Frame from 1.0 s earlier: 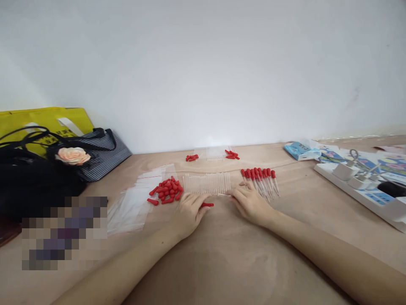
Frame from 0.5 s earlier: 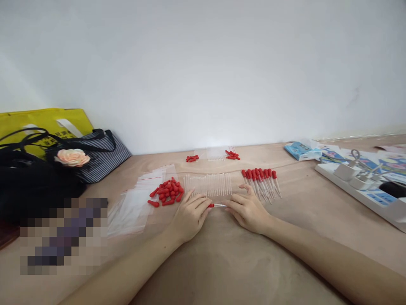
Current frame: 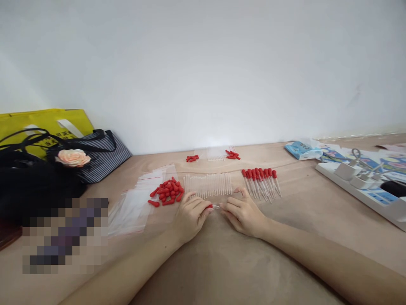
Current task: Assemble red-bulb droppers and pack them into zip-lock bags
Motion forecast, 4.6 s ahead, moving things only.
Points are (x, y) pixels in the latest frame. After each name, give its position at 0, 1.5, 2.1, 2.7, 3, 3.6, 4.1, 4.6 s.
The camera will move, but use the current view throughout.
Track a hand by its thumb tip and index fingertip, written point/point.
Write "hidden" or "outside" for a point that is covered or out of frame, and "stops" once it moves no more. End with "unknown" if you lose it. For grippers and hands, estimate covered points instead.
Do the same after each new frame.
red rubber bulb: (209, 207) (210, 210) (211, 213) (259, 163) (268, 171) hidden hidden hidden
clear glass dropper tube: (218, 207) (221, 208) (221, 210) (265, 172) hidden hidden hidden hidden
left hand: (211, 208)/(212, 209) (213, 210)/(214, 212) (214, 213)/(215, 215) (208, 206)/(208, 192) (207, 207)/(208, 194) (205, 203)/(205, 198) (174, 183)/(164, 189) (199, 196)/(194, 197)
right hand: (225, 210)/(221, 211) (228, 205)/(226, 209) (225, 209)/(225, 212) (264, 173)/(263, 165) (269, 179)/(268, 175) (258, 178)/(259, 178) (229, 180)/(234, 184) unknown

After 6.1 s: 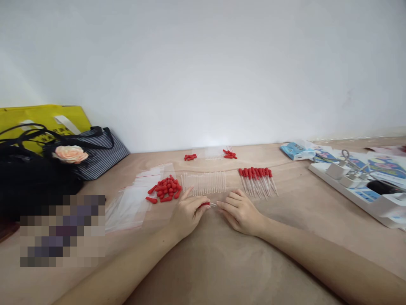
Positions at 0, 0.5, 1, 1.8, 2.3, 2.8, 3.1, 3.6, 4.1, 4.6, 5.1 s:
red rubber bulb: (206, 204) (210, 210) (206, 206) (204, 208) (209, 207) (205, 208) (207, 205) (225, 173) (237, 173) stops
clear glass dropper tube: (214, 204) (217, 210) (218, 204) (217, 206) (218, 206) (216, 205) (219, 203) (233, 180) hidden hidden hidden
left hand: (208, 205)/(211, 205) (210, 211)/(214, 212) (211, 209)/(212, 205) (209, 206)/(204, 212) (210, 207)/(214, 206) (212, 210)/(212, 207) (210, 208)/(209, 207) (207, 204)/(204, 186) (204, 205)/(205, 190) (183, 182)/(179, 186) (178, 185)/(171, 190)
right hand: (223, 210)/(216, 207) (223, 213)/(216, 211) (222, 205)/(221, 204) (223, 207)/(223, 207) (223, 206)/(221, 205) (219, 205)/(220, 205) (222, 202)/(222, 201) (236, 184)/(234, 182) (242, 179)/(242, 176) (224, 178)/(227, 179) (225, 178)/(227, 179)

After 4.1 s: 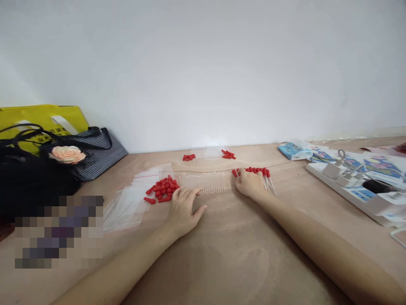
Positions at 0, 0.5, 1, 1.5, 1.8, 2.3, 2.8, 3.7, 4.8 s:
red rubber bulb: hidden hidden hidden (204, 205) (205, 205) (206, 201) (203, 202) (205, 209) (237, 172)
clear glass dropper tube: hidden hidden (224, 183) (224, 186) (217, 199) (217, 200) (214, 202) (215, 209) hidden
left hand: (202, 205)/(203, 190) (181, 183)/(177, 186) (176, 185)/(169, 191) (198, 205)/(199, 204) (206, 209)/(208, 199) (206, 204)/(210, 202) (206, 203)/(208, 205) (209, 210)/(211, 212) (204, 206)/(206, 205)
right hand: (240, 179)/(240, 176) (222, 179)/(225, 179) (223, 178)/(225, 180) (229, 190)/(224, 187) (226, 202)/(217, 199) (225, 203)/(219, 201) (222, 207)/(213, 203) (217, 208)/(214, 211) (244, 179)/(243, 177)

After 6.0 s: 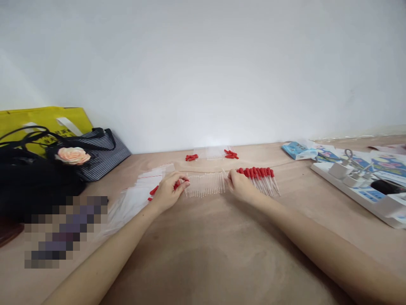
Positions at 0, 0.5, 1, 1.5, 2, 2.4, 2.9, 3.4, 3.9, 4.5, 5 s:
red rubber bulb: (186, 183) (212, 205) (209, 206) (208, 200) (209, 201) (208, 204) (210, 210) (208, 206) (209, 208) (206, 203) (231, 172)
clear glass dropper tube: (226, 180) (220, 202) (221, 198) (218, 199) (217, 201) (215, 204) (217, 210) (220, 204) (219, 207) (215, 202) (237, 179)
left hand: (189, 183)/(189, 183) (211, 223)/(208, 221) (211, 208)/(212, 208) (208, 205)/(213, 198) (208, 204)/(214, 200) (209, 205)/(211, 206) (212, 210)/(214, 212) (210, 207)/(212, 204) (211, 208)/(215, 208) (209, 202)/(209, 206) (209, 204)/(204, 185)
right hand: (228, 180)/(229, 182) (231, 203)/(222, 202) (230, 201)/(221, 198) (228, 204)/(220, 201) (227, 205)/(218, 202) (227, 208)/(215, 206) (227, 209)/(217, 211) (224, 204)/(222, 202) (224, 206)/(221, 206) (220, 203)/(220, 204) (236, 182)/(235, 179)

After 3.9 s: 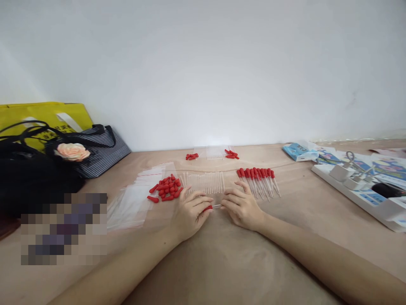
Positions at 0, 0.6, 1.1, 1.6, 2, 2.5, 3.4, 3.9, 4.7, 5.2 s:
red rubber bulb: (209, 208) (206, 202) (231, 172) (236, 173) hidden hidden (236, 173) stops
clear glass dropper tube: (218, 207) (215, 202) (237, 180) hidden hidden hidden (243, 185) stops
clear glass dropper tube: hidden hidden hidden hidden hidden (223, 181) (219, 201) (216, 201) (217, 209) (219, 206)
left hand: (210, 208)/(214, 207) (208, 202)/(209, 206) (208, 204)/(204, 185) (203, 199)/(203, 190) (167, 176)/(164, 179) (184, 192)/(177, 191) (209, 203)/(214, 202) (209, 203)/(212, 203) (212, 210)/(215, 212) (210, 210)/(211, 205)
right hand: (223, 206)/(220, 207) (219, 203)/(219, 204) (236, 183)/(235, 180) (238, 179)/(239, 178) (223, 178)/(228, 181) (222, 177)/(225, 180) (228, 204)/(219, 201) (226, 206)/(217, 201) (223, 209)/(219, 211) (223, 207)/(219, 205)

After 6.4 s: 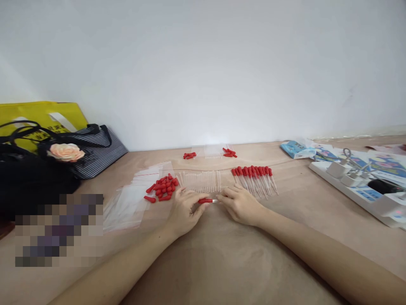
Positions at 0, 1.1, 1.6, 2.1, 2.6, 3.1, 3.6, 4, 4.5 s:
clear glass dropper tube: hidden hidden hidden (220, 181) (221, 194) (219, 203) (215, 201) (213, 203) (216, 210)
left hand: (207, 204)/(209, 199) (194, 188)/(188, 196) unknown
right hand: (223, 202)/(218, 199) (228, 179)/(229, 180) (220, 179)/(224, 176) (221, 176)/(224, 177) (230, 198)/(227, 200) (226, 204)/(225, 205) (225, 206)/(221, 207) (224, 208)/(218, 208) (225, 209)/(220, 213)

